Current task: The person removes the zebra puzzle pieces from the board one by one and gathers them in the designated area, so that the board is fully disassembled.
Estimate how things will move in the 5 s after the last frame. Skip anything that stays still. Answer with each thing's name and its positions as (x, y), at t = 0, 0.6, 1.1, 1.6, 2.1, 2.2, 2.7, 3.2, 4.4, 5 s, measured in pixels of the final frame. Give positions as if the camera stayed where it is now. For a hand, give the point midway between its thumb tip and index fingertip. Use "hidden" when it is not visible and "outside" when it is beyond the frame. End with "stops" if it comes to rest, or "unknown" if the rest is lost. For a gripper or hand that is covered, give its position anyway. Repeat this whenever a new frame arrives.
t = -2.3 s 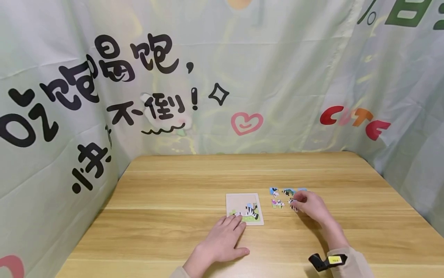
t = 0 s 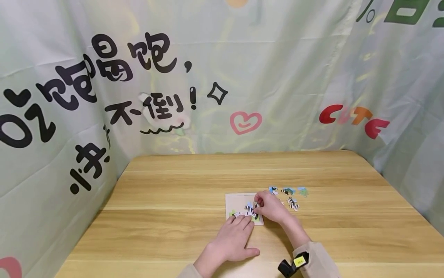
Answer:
zebra rump and sky puzzle piece: (250, 208) (250, 206) (274, 196) (306, 203) (307, 205) (307, 205) (308, 205) hidden (308, 203) (308, 203)
right hand: (258, 209) (258, 206) (282, 196) (314, 201) (317, 202) (317, 203) (315, 204) (295, 192) (240, 215) (238, 215)

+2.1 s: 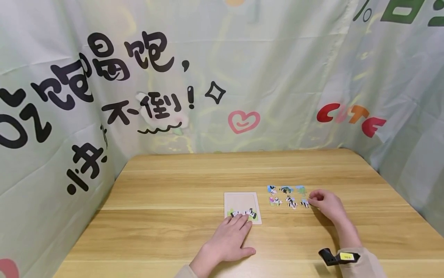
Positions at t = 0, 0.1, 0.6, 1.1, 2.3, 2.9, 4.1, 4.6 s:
right hand: (315, 201) (315, 201) (313, 203) (293, 191) (238, 214) (237, 214) (237, 213) (240, 209)

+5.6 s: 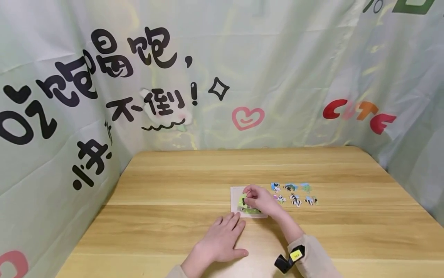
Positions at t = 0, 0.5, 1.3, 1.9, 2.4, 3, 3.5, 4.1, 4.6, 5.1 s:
green grass corner puzzle piece: (244, 200) (282, 206) (281, 214) stops
zebra legs and grass edge puzzle piece: (248, 211) (248, 211) (248, 211) (248, 211) (248, 211) (247, 210) (247, 210) (262, 200) (283, 205) (301, 214)
right hand: (248, 198) (285, 202) (284, 214) (277, 205) (254, 208) (255, 212) (256, 210) (270, 199) (291, 203) (307, 213)

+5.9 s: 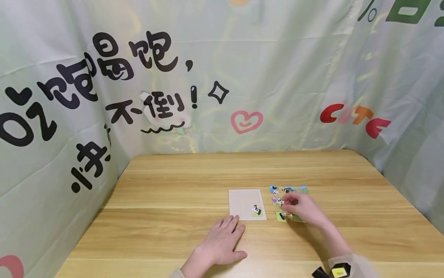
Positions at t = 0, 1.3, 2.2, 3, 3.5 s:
zebra hind leg corner puzzle piece: (257, 211) (257, 210) (268, 209) (313, 214) hidden
right hand: (286, 206) (260, 213) (272, 205) (319, 212) unknown

